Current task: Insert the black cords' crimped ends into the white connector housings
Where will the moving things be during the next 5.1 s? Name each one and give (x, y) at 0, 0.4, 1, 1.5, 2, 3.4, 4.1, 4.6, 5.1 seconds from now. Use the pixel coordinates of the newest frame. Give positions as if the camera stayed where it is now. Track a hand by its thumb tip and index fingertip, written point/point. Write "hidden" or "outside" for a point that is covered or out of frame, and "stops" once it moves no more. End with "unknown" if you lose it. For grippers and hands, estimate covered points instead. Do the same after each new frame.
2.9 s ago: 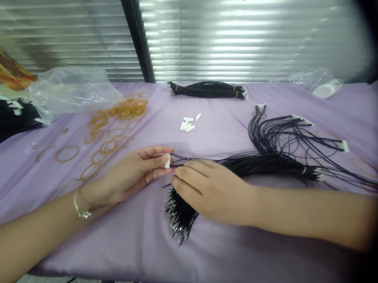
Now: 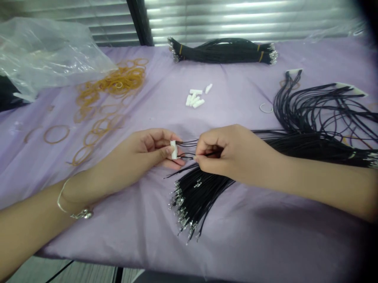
white connector housing: (174, 149) (174, 150) (174, 150) (174, 149) (175, 149) (175, 148) (175, 149) (176, 148) (174, 142)
black cord with crimped ends: (190, 158) (190, 155) (190, 156) (190, 154) (186, 155) (185, 153) (181, 154) (182, 154) (191, 148)
left hand: (180, 150)/(185, 145) (179, 149)/(182, 146) (181, 149)/(185, 147) (181, 149)/(186, 148) (181, 149)/(183, 145) (182, 148)/(181, 141) (181, 151)/(181, 143) (180, 158)/(175, 149) (178, 149)/(184, 131)
right hand: (202, 160)/(205, 165) (203, 159)/(203, 162) (202, 158)/(203, 163) (202, 158)/(203, 161) (196, 157)/(197, 163) (192, 155)/(196, 163) (188, 152)/(190, 159) (189, 154)/(189, 158) (194, 172)/(183, 148)

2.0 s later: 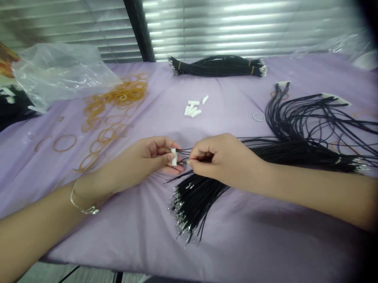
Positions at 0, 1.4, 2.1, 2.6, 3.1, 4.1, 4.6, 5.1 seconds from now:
white connector housing: (174, 156) (174, 156) (174, 156) (175, 155) (173, 150) (174, 157) (175, 162) (176, 164)
black cord with crimped ends: (185, 162) (184, 160) (180, 161) (181, 161) (188, 155) (188, 153) (187, 158) (187, 158)
left hand: (180, 156)/(182, 153) (180, 155)/(180, 149) (179, 158)/(180, 151) (179, 165)/(174, 156) (177, 157)/(183, 140) (183, 162)/(188, 160) (181, 165)/(187, 162) (186, 169)/(189, 166)
right hand: (194, 163)/(195, 169) (190, 162)/(194, 169) (186, 159)/(188, 166) (187, 161)/(187, 164) (191, 177)/(181, 155) (196, 155)/(199, 162) (197, 160)/(197, 163) (194, 158)/(196, 164)

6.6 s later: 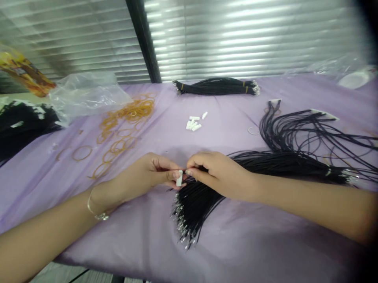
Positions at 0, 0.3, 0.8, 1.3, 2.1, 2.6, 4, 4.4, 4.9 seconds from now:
white connector housing: (180, 178) (179, 178) (177, 178) (170, 160) (173, 157) (175, 163) (175, 166) stops
black cord with crimped ends: hidden hidden hidden hidden (199, 178) (196, 173) (183, 164) (182, 172) (184, 162)
left hand: (184, 176)/(187, 182) (185, 175)/(189, 179) (184, 173)/(186, 181) (175, 154)/(177, 165) (178, 170)/(180, 150) (178, 168)/(187, 162) (181, 168)/(184, 161) stops
right hand: (188, 171)/(189, 175) (188, 171)/(190, 176) (188, 172)/(190, 175) (191, 183)/(184, 179) (187, 183)/(186, 183) (187, 179)/(188, 180) (190, 164)/(192, 163) (188, 169)/(191, 170) (192, 163)/(195, 163)

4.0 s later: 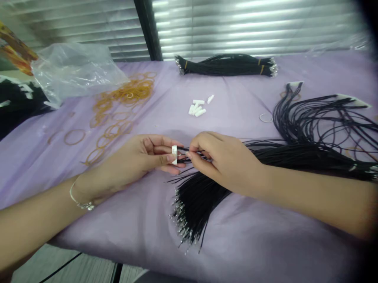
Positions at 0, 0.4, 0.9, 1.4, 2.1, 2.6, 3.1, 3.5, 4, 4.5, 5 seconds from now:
white connector housing: (174, 155) (174, 156) (175, 156) (179, 161) (178, 162) hidden hidden hidden hidden hidden hidden
white connector housing: hidden hidden hidden hidden hidden hidden hidden hidden (193, 117) (170, 143) (170, 148)
black cord with crimped ends: (184, 153) (182, 161) (185, 150) (186, 156) hidden hidden hidden hidden hidden hidden hidden
left hand: (180, 157)/(184, 150) (181, 161)/(186, 151) (181, 159)/(185, 149) (184, 164)/(183, 157) (168, 139)/(174, 134) (191, 216)/(202, 175) (191, 217)/(200, 175) (168, 155)/(183, 144) (177, 150)/(184, 143) (174, 149)/(172, 145) (174, 146)/(176, 143)
right hand: (191, 153)/(193, 153) (189, 159)/(192, 160) (193, 153)/(196, 152) (192, 159)/(196, 162) (182, 181)/(175, 148) unknown

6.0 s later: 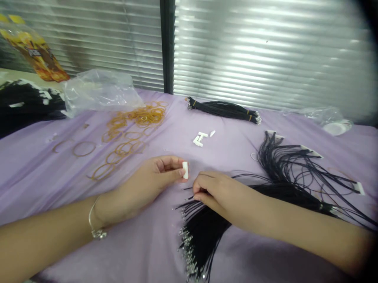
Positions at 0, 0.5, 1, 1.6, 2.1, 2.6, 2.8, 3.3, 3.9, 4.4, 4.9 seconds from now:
white connector housing: (185, 170) (187, 170) (185, 168) (186, 170) (186, 171) (186, 172) (185, 172) (187, 173) (187, 178) (184, 170) (182, 169)
black cord with crimped ends: (192, 197) (191, 177) (193, 176) (194, 174) (193, 176) (192, 179) (192, 180) (192, 178) (190, 182) (189, 176) (192, 173)
left hand: (192, 171)/(190, 170) (192, 171)/(191, 162) (190, 171)/(190, 165) (188, 170)/(190, 166) (191, 173)/(190, 167) (191, 174)/(190, 168) (191, 174)/(191, 168) (193, 177)/(193, 173) (192, 181)/(192, 176) (188, 172)/(187, 168) (188, 170)/(188, 166)
right hand: (198, 193)/(197, 196) (195, 179)/(196, 184) (197, 177)/(198, 181) (197, 174)/(200, 181) (197, 178)/(200, 182) (199, 184)/(200, 186) (200, 184)/(201, 186) (196, 180)/(198, 184) (194, 183)/(194, 186) (196, 182)/(193, 181) (199, 185)/(200, 185)

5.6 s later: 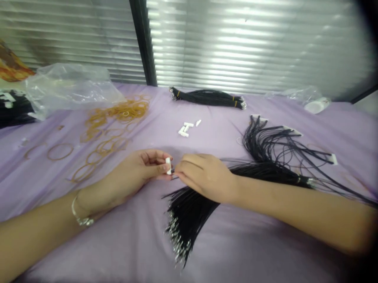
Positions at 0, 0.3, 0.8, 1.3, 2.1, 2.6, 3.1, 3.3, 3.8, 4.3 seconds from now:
white connector housing: (168, 166) (165, 158) (164, 157) (166, 162) (169, 167) (170, 168) (171, 170) (171, 170) (170, 168) (170, 167)
black cord with crimped ends: (174, 173) (176, 162) (176, 161) hidden hidden hidden hidden hidden hidden hidden
black cord with crimped ends: hidden hidden hidden (178, 172) (181, 160) (181, 163) (180, 169) (178, 163) (179, 160) (179, 160)
left hand: (174, 167)/(172, 162) (172, 160)/(170, 156) (169, 157)/(168, 154) (171, 163)/(171, 157) (174, 169)/(175, 165) (175, 170)/(175, 165) (176, 172)/(176, 166) (176, 173)/(177, 167) (175, 170)/(175, 163) (175, 169)/(175, 164)
right hand: (179, 171)/(180, 172) (184, 172)/(185, 170) (190, 191)/(191, 195) (187, 172)/(185, 178) (189, 162)/(193, 167) (189, 166)/(192, 170) (187, 171)/(190, 174) (184, 167)/(190, 169) (184, 163)/(192, 164) (184, 163)/(193, 166)

